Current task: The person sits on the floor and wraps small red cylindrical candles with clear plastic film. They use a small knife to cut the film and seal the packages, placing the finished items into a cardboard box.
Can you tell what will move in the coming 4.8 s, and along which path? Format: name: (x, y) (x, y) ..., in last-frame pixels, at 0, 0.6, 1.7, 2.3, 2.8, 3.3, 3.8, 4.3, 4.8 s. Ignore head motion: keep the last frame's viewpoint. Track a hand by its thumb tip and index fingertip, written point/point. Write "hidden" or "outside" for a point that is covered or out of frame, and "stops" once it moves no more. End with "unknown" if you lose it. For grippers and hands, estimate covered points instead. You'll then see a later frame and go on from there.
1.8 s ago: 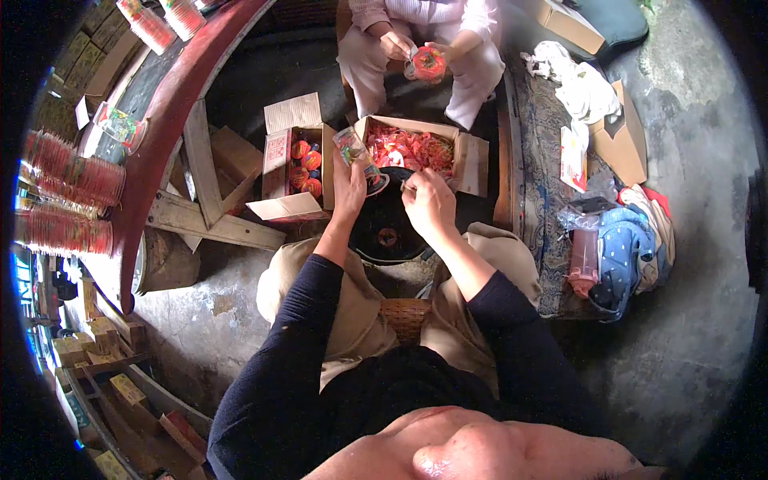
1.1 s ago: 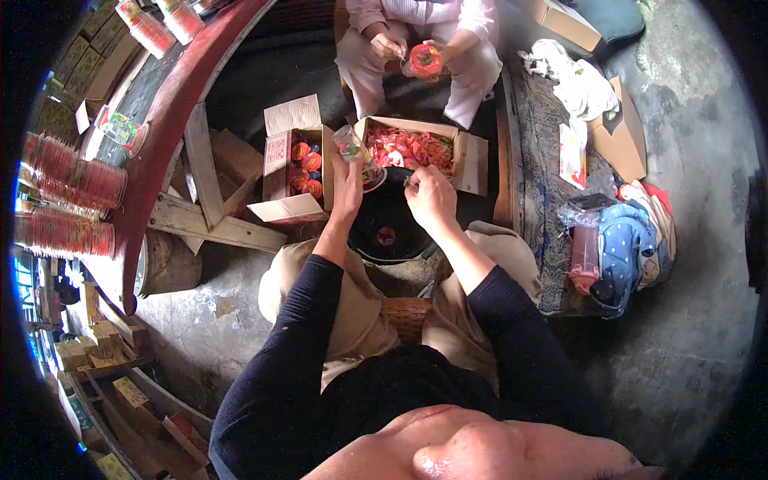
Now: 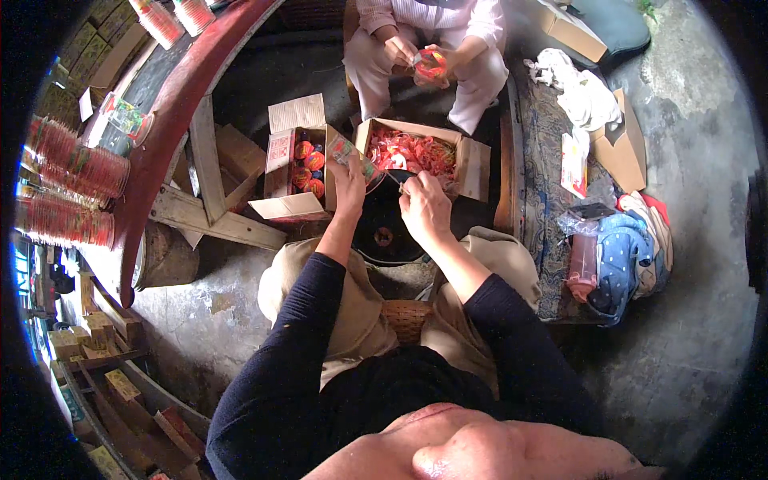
clear printed plastic cup: (355, 163) (365, 177) (220, 78) (121, 91) (120, 101) (121, 116) stops
small knife: (397, 182) (402, 181) (415, 177) (412, 181) (409, 180) (407, 183) (412, 192) (402, 203) (411, 208)
left hand: (351, 153)/(339, 150) (352, 161)/(365, 164) (238, 76)/(212, 65) (139, 85)/(121, 100) (139, 97)/(104, 112) (206, 74)/(187, 60) (319, 178)/(313, 176) (303, 209)/(296, 207) (324, 199)/(304, 180)
right hand: (406, 195)/(409, 189) (410, 191)/(413, 185) (426, 180)/(431, 182) (419, 189)/(426, 187) (418, 187)/(424, 183) (418, 188)/(424, 189) (425, 198)/(427, 194) (416, 206)/(418, 203) (423, 210)/(427, 208)

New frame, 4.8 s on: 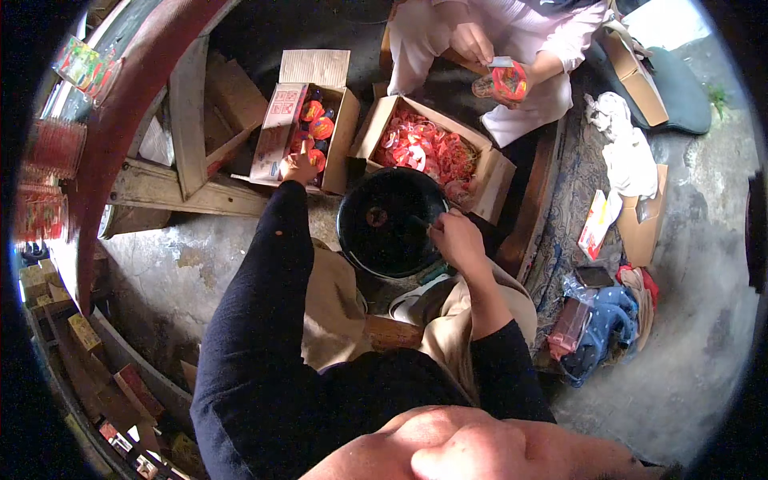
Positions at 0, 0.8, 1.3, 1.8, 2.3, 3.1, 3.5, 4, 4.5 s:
printed plastic cup with red seal: (301, 143) (300, 142) (304, 139) (319, 132) (386, 148) (411, 215) (416, 216) (416, 224) (408, 220)
small knife: (422, 223) (420, 225) (422, 222) (420, 217) (433, 203) (433, 191) (423, 196) stops
left hand: (322, 169)/(305, 141) (321, 180)/(308, 144) (320, 178)/(312, 141) (325, 151)/(310, 120) (371, 128)/(355, 92) (405, 214)/(403, 180) (405, 217)/(406, 186) (408, 222)/(408, 189) (401, 221)/(396, 185)
right hand: (435, 231)/(440, 228) (430, 232)/(438, 228) (431, 230)/(438, 228) (431, 224)/(435, 221) (451, 214)/(452, 209) (449, 199)/(447, 194) (442, 201)/(439, 200) (436, 202)/(432, 200) (431, 202)/(430, 200)

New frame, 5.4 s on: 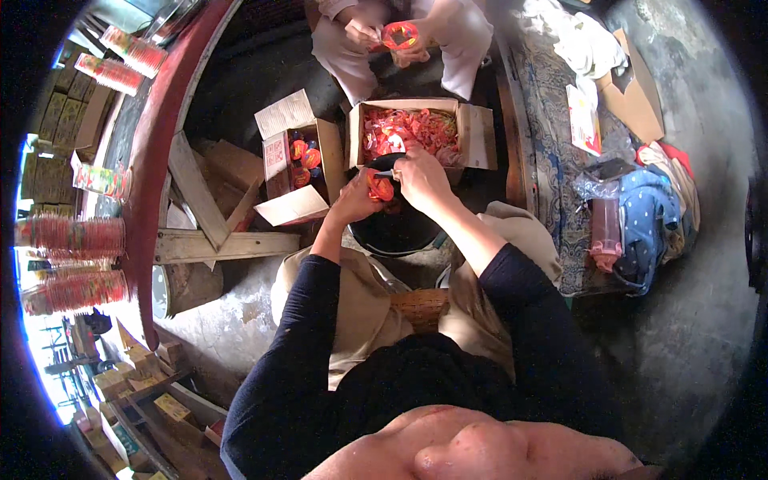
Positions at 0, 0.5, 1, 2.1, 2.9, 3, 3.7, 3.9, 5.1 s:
printed plastic cup with red seal: (380, 190) (377, 188) (380, 191) (373, 201) (386, 225) (388, 216) (386, 201) (386, 186) (360, 170)
small knife: (385, 174) (387, 179) (390, 184) (413, 184) (407, 179) (409, 179) (409, 175) (412, 159) (388, 175)
left hand: (383, 204)/(376, 175) (383, 200)/(374, 175) (383, 203)/(374, 183) (384, 216)/(375, 195) (386, 229)/(386, 228) (387, 225)/(386, 217) (390, 211)/(393, 188) (389, 199)/(386, 171) (376, 180)/(362, 156)
right hand: (403, 175)/(404, 176) (398, 180)/(399, 181) (400, 188)/(402, 188) (428, 176)/(428, 180) (425, 172)/(424, 173) (425, 174)/(425, 174) (424, 172)/(426, 174) (425, 163)/(428, 160) (401, 180)/(406, 177)

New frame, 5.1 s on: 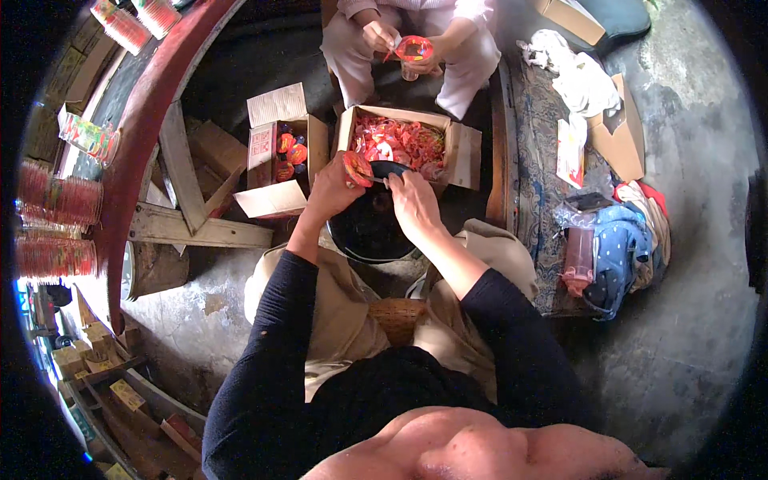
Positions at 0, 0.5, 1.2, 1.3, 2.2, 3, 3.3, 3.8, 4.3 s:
left hand: (366, 183)/(355, 158) (363, 188)/(355, 164) (369, 195)/(364, 174) (369, 192)/(364, 172) (363, 193)/(360, 171) (363, 190)/(361, 169) stops

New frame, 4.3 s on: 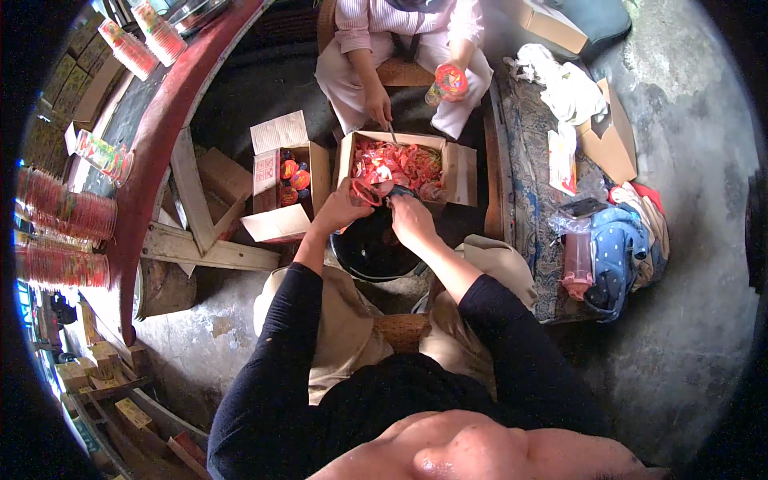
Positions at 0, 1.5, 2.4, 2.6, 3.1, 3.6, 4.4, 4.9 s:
right hand: (396, 206)/(397, 206) (392, 208)/(394, 208) (393, 209)/(395, 210) (388, 208)/(390, 208) (396, 209)/(397, 209) (392, 205)/(392, 202) (382, 206)/(387, 197) (381, 208)/(383, 198)

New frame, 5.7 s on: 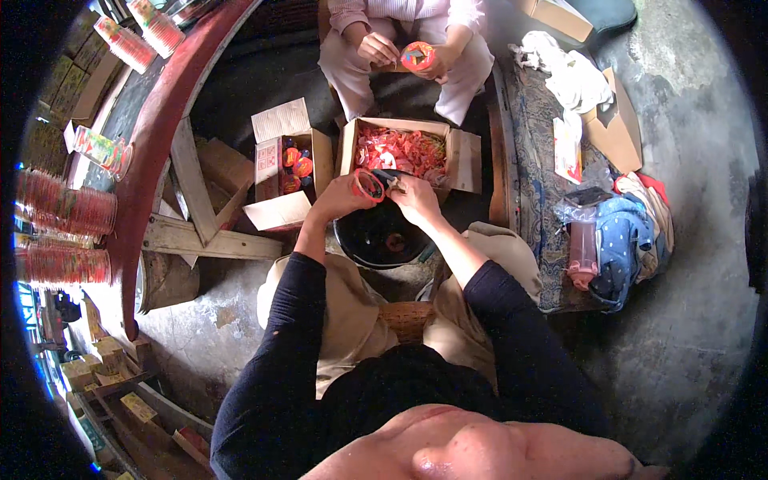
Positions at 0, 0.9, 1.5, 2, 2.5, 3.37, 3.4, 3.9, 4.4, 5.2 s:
printed plastic cup with red seal: (364, 188) (353, 178) (356, 181) (351, 190) (363, 177) (375, 192) (375, 193) (372, 184) (376, 193) (375, 174)
small knife: (385, 179) (398, 182) (386, 184) (398, 191) (406, 178) (398, 176) (398, 176) (402, 174) (397, 175) (404, 162)
left hand: (373, 204)/(372, 184) (366, 190)/(361, 167) (367, 195)/(359, 171) (363, 188)/(366, 179) (376, 190)/(366, 167) (383, 179)/(372, 170) (384, 180)/(374, 171) (383, 178)/(373, 162) (379, 177)/(377, 169) (390, 184)/(379, 158)
right hand: (391, 191)/(399, 188) (402, 189)/(406, 185) (403, 192)/(403, 189) (417, 198)/(417, 195) (414, 185)/(415, 183) (405, 186)/(406, 179) (406, 185)/(405, 177) (411, 181)/(415, 167) (405, 189)/(406, 183) (417, 176)/(419, 178)

